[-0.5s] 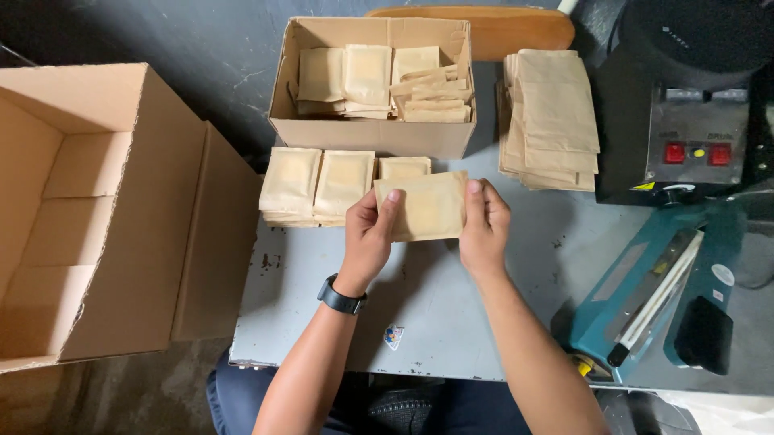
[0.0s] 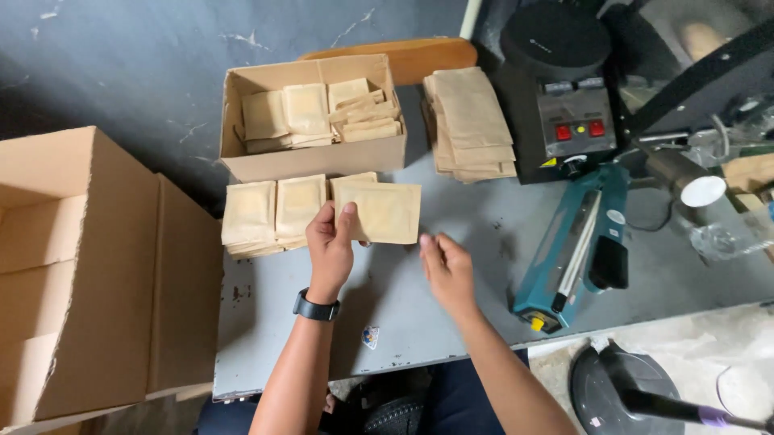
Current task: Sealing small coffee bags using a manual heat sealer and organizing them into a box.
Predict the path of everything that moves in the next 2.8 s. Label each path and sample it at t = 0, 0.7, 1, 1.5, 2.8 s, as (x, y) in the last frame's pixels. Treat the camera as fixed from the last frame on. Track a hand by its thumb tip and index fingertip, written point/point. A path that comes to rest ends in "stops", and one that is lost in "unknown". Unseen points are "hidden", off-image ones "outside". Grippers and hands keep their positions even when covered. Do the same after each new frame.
small kraft paper coffee bag: (379, 213) (521, 232) (549, 232) (546, 236) (547, 244)
left hand: (349, 207)/(359, 217) (501, 215)/(501, 207) (550, 223)/(533, 210) (544, 227)/(528, 210) (542, 235)/(527, 222)
right hand: (423, 238)/(423, 263) (523, 389)/(537, 418) (545, 381)/(548, 409) (602, 268)/(605, 255) (585, 271)/(570, 284)

